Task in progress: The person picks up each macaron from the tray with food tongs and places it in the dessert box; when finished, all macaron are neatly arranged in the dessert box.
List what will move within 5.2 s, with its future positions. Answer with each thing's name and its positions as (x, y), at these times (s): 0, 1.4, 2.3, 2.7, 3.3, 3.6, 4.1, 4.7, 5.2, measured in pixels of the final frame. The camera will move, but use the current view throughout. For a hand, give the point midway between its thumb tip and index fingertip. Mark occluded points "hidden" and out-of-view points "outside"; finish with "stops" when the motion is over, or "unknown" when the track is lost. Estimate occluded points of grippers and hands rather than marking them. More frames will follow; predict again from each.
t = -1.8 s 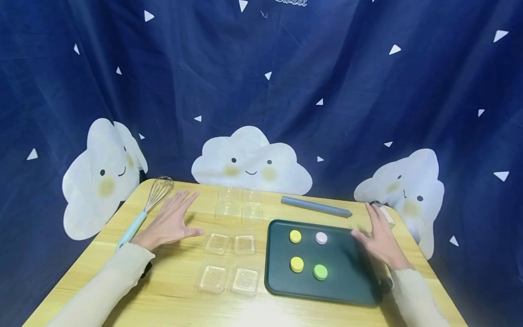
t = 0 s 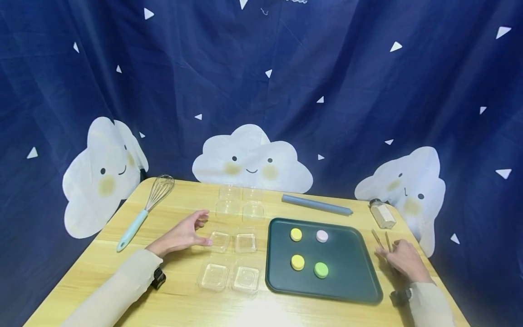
metal food tongs: (386, 245) (385, 241) (389, 218) (378, 213) (347, 211) (333, 214) (323, 226) (313, 231) (313, 236)
left hand: (208, 227) (215, 237) stops
right hand: (384, 254) (393, 249) (397, 224) (379, 215) (348, 215) (336, 219) (324, 230) (315, 236) (314, 239)

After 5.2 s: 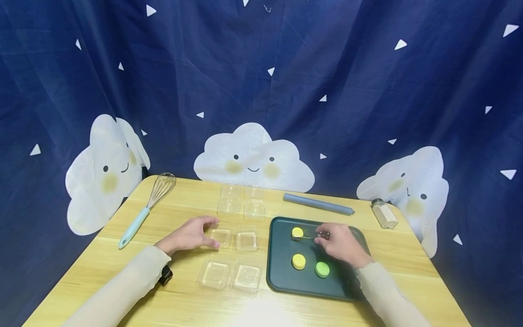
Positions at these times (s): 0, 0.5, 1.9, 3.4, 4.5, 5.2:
metal food tongs: (315, 235) (315, 236) (314, 205) (246, 216) (235, 230) (235, 231)
yellow macaron: (297, 233) (298, 233) (298, 197) (229, 216) (219, 233) (218, 234)
right hand: (315, 239) (314, 239) (316, 208) (246, 218) (234, 232) (234, 234)

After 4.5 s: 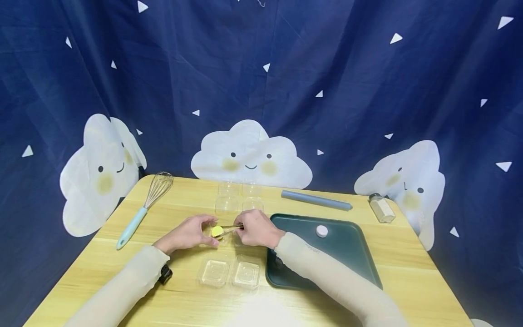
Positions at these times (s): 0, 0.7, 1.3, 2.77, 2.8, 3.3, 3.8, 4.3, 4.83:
metal food tongs: (233, 228) (233, 229) (233, 228) (268, 204) (271, 204) (298, 196) (324, 206) (339, 224) (339, 233)
left hand: (216, 232) (216, 232) (216, 232) (229, 218) (230, 218) (240, 225) (241, 234) stops
right hand: (232, 230) (232, 232) (233, 232) (268, 207) (270, 206) (299, 200) (327, 210) (342, 228) (343, 236)

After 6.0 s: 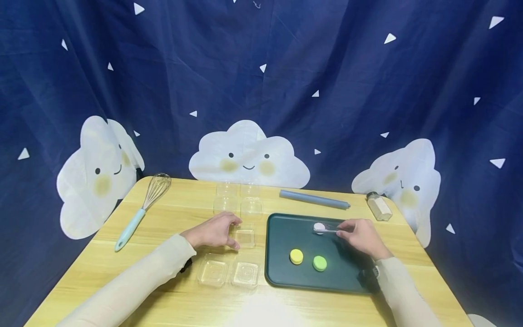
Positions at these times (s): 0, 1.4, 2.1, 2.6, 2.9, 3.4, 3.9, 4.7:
metal food tongs: (336, 231) (329, 200) (294, 210) (268, 228) (263, 231) (260, 235) (261, 234) (264, 229)
pale pink macaron: (320, 228) (313, 192) (277, 207) (252, 229) (248, 233) (245, 237) stops
right hand: (337, 232) (331, 202) (295, 212) (269, 230) (264, 233) (260, 238) (262, 238) (266, 232)

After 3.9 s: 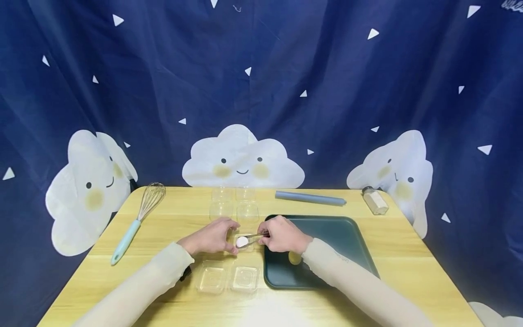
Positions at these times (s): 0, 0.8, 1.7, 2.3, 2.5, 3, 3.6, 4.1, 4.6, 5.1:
metal food tongs: (257, 237) (260, 232) (310, 208) (328, 216) (331, 220) (328, 228) (316, 249) (310, 256) stops
left hand: (238, 241) (236, 235) (206, 245) (205, 275) (205, 277) (206, 279) stops
right hand: (257, 241) (261, 234) (312, 211) (332, 220) (333, 222) (330, 231) (318, 251) (315, 258) stops

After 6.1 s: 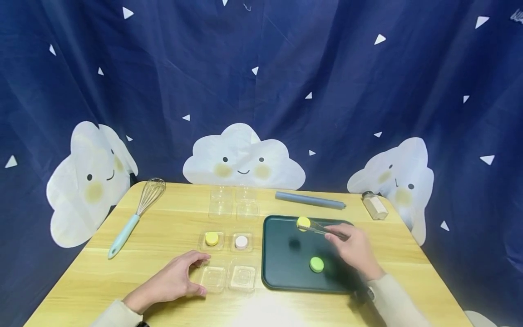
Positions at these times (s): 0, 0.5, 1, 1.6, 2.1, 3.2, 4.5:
metal food tongs: (322, 231) (324, 209) (306, 203) (264, 227) (240, 256) (231, 272) (233, 266)
yellow macaron: (303, 223) (305, 199) (286, 193) (243, 222) (217, 257) (211, 278) (209, 277)
right hand: (324, 233) (327, 213) (308, 207) (265, 230) (240, 258) (232, 275) (234, 267)

